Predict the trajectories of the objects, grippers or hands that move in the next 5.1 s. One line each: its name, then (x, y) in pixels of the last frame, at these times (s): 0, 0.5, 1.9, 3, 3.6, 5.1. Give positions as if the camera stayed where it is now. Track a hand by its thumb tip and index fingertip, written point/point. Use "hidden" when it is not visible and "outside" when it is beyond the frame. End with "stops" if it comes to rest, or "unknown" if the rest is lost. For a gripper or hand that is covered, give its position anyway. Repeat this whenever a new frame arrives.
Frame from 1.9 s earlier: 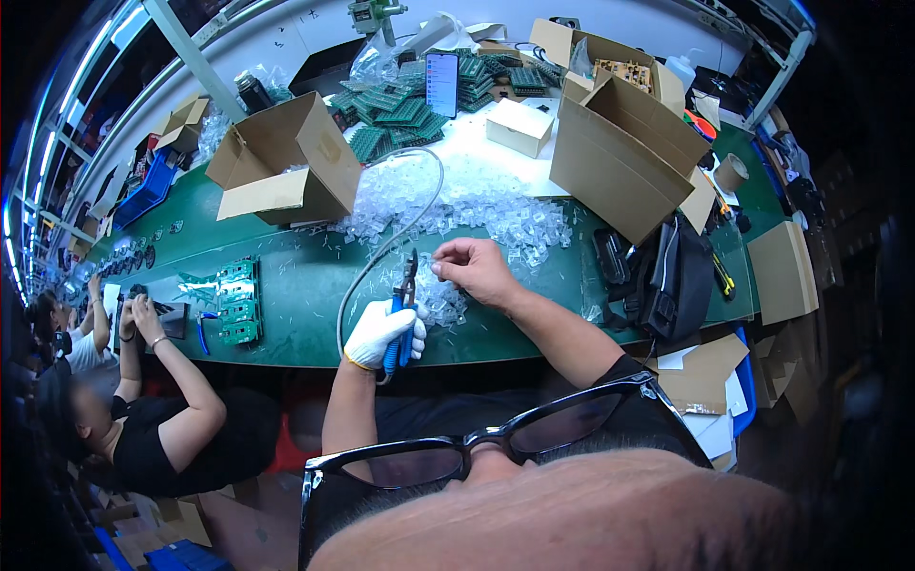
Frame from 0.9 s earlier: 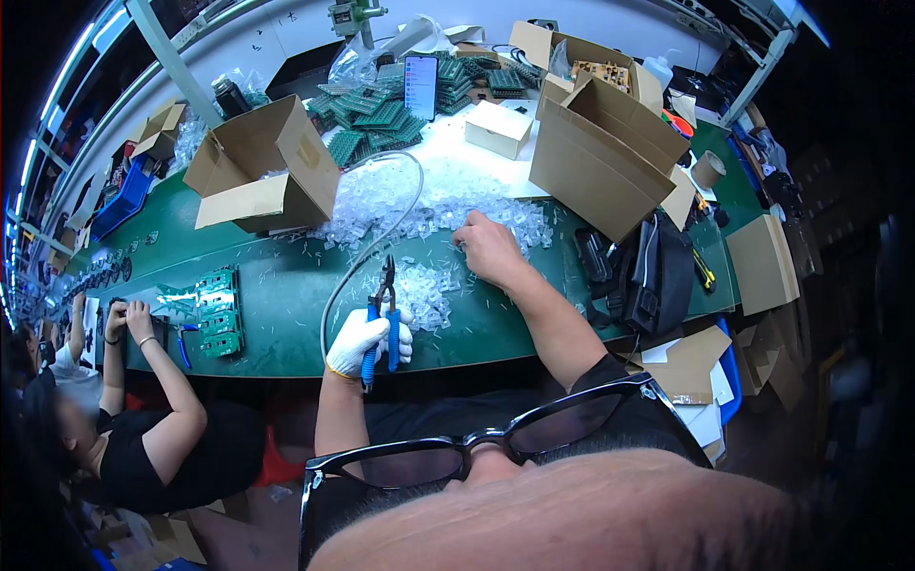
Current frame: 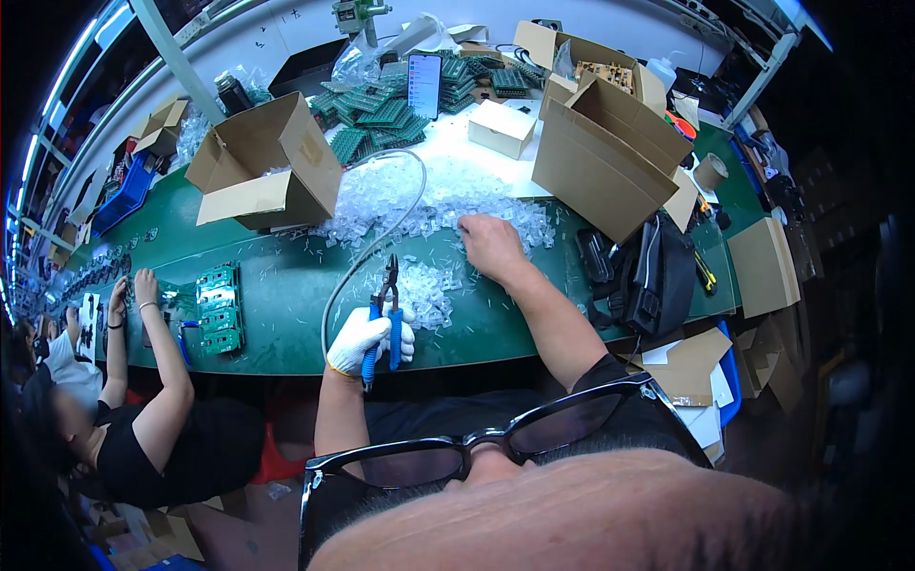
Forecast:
small clear plastic piece: hidden (451, 224) (419, 268) (423, 262) (418, 263) (413, 284)
right hand: (467, 230)/(463, 225) (452, 228)/(445, 222) (425, 265)/(424, 262) (433, 253)/(426, 243) (428, 253)/(424, 249) (418, 281)/(423, 271)

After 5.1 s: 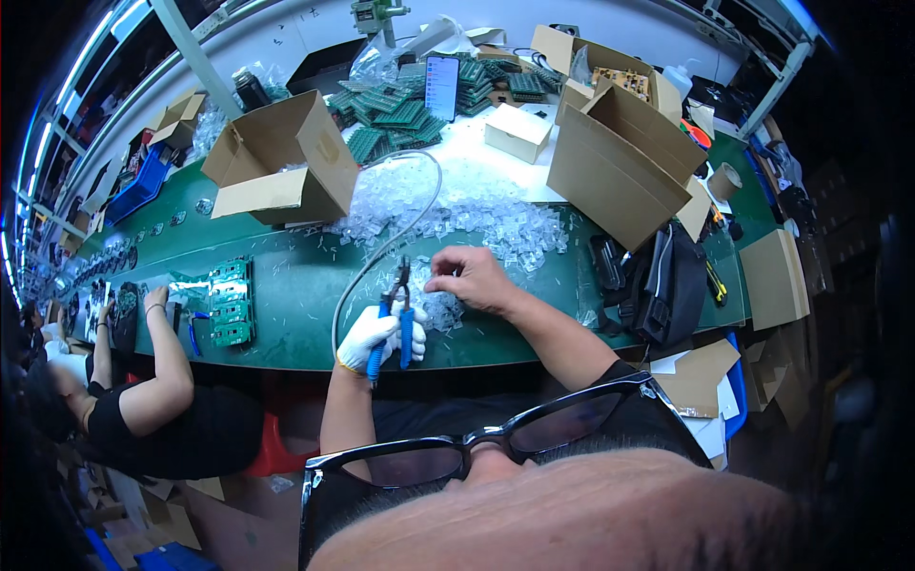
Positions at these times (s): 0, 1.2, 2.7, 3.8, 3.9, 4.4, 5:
right hand: (431, 282)/(437, 272) (462, 237)/(458, 223) (439, 264)/(434, 253) (439, 280)/(435, 256) (445, 267)/(441, 252) (459, 255)/(440, 245) (468, 235)/(464, 214)

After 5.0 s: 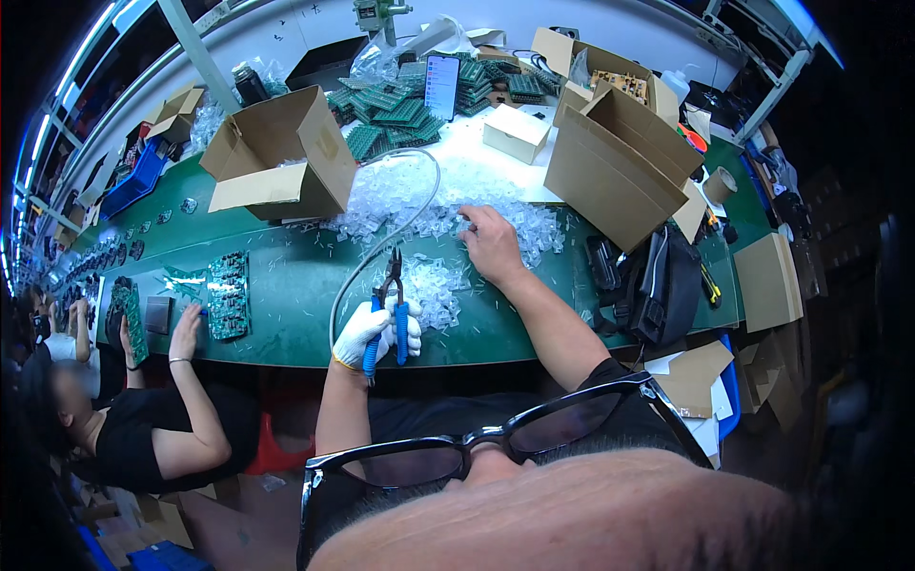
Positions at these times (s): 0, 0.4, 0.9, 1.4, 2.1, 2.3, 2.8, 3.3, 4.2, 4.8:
blue-handled cutting pliers: (390, 293) (406, 297) (410, 298) (414, 299) (403, 297) (395, 296) (401, 296) (407, 298) (407, 301) (392, 289)
small clear plastic piece: hidden (429, 257) (429, 265) (431, 265) (436, 267) (426, 288) hidden hidden hidden hidden
left hand: (386, 314)/(416, 309) (407, 317)/(424, 313) (411, 319)/(425, 317) (415, 323)/(427, 320) (412, 320)/(419, 320) (394, 317)/(416, 315) (397, 318)/(420, 316) (408, 319)/(423, 317) (417, 316)/(420, 319) (387, 311)/(417, 308)
right hand: (465, 233)/(462, 212) (439, 259)/(438, 246) (436, 271)/(428, 242) (440, 269)/(432, 234) (445, 267)/(437, 233) (433, 294)/(425, 273) (460, 236)/(452, 218) (440, 257)/(433, 241) (434, 268)/(436, 247) (472, 229)/(462, 219)

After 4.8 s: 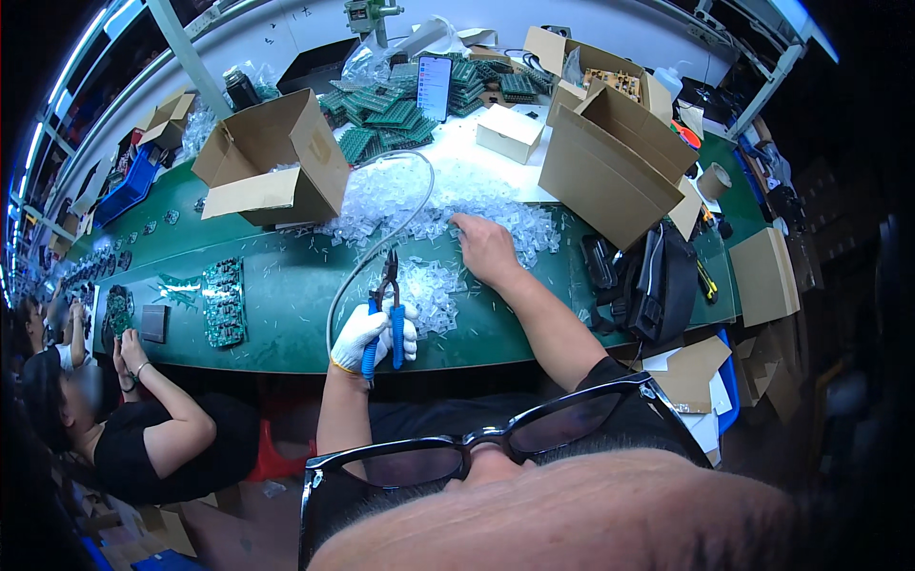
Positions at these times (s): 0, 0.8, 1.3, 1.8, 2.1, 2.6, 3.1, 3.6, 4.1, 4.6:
blue-handled cutting pliers: (386, 294) (402, 299) (405, 300) (401, 303) (379, 295) (390, 299) (397, 300) (408, 301) (401, 302) (391, 297)
small clear plastic piece: hidden (426, 260) (417, 264) (419, 262) (413, 291) hidden hidden hidden hidden hidden
left hand: (382, 316)/(412, 311) (404, 320)/(421, 318) (408, 322)/(422, 319) (414, 322)/(416, 323) (375, 314)/(405, 311) (387, 319)/(412, 313) (398, 322)/(418, 317) (410, 320)/(423, 319) (413, 321)/(418, 320) (391, 319)/(413, 316)
right hand: (465, 231)/(455, 221) (436, 250)/(431, 247) (426, 260)/(423, 257) (426, 262)/(425, 260) (419, 295)/(421, 285) (476, 242)/(468, 237) (465, 238)/(460, 225) (430, 267)/(430, 241) (437, 269)/(432, 238) (480, 244)/(471, 232)

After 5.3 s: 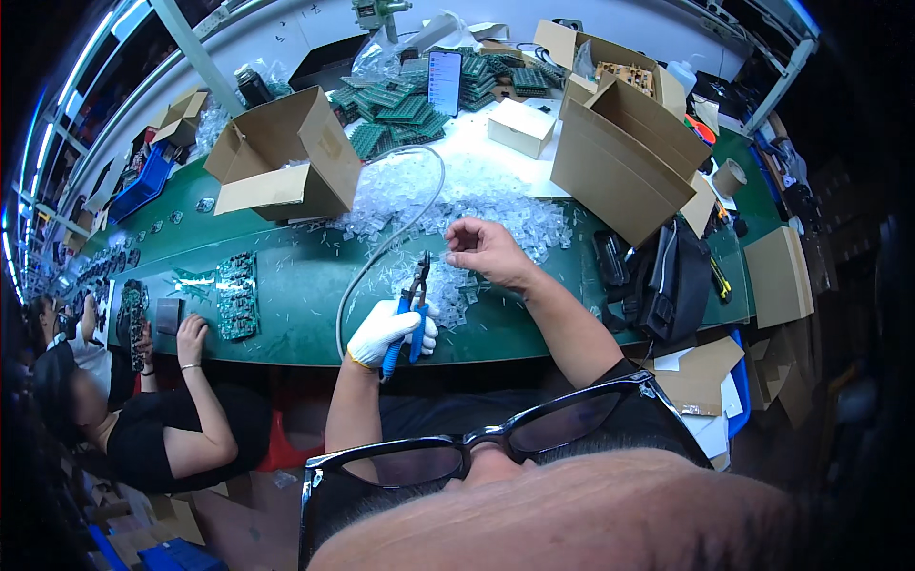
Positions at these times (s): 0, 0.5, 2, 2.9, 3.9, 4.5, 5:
left hand: (418, 316)/(432, 313) (417, 316)/(432, 313) (396, 311)/(421, 306) (414, 318)/(433, 313) (407, 315)/(429, 312) (415, 318)/(432, 314) (415, 319)/(432, 315)
right hand: (448, 261)/(445, 241) (444, 262)/(439, 234) (466, 255)/(465, 240) (452, 256)/(444, 252) (446, 257)/(433, 254) (438, 255)/(432, 252) (436, 258)/(431, 253)

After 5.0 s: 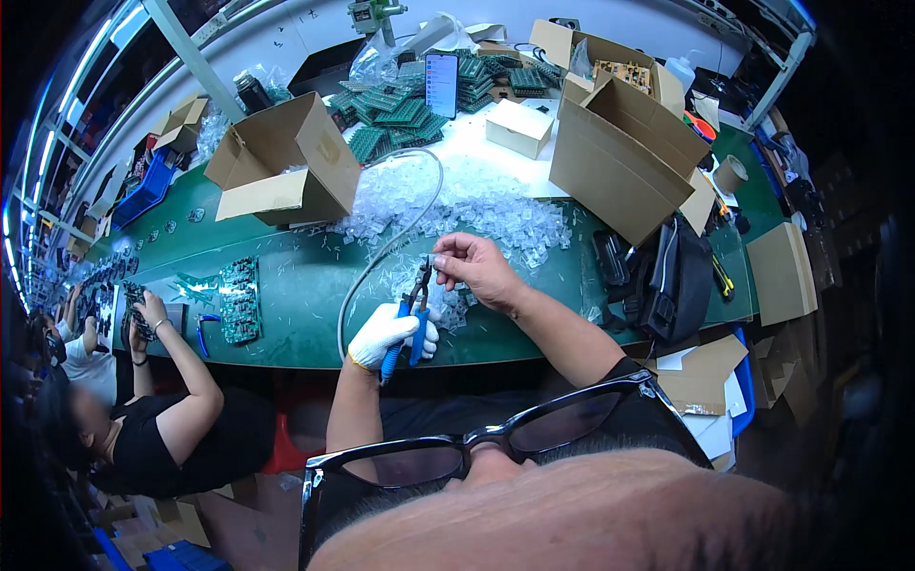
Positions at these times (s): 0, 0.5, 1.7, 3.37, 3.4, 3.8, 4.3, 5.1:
blue-handled cutting pliers: (416, 298) (411, 299) (402, 294) (397, 291) (397, 291) (404, 291) (413, 296) (416, 298)
small clear plastic piece: hidden hidden hidden hidden hidden hidden (446, 235) (432, 260)
left hand: (417, 321)/(434, 316) (421, 318)/(427, 318) (397, 316)/(426, 310) (394, 312)/(422, 307) (394, 312)/(423, 307) (400, 314)/(427, 309) (413, 316)/(432, 312) (420, 319)/(433, 316)
right hand: (437, 260)/(432, 256) (435, 262)/(432, 255) (451, 247)/(445, 244) (451, 272)/(446, 248) (456, 264)/(452, 242) (483, 232)/(470, 219) (456, 237)/(444, 226) (438, 265)/(436, 253)

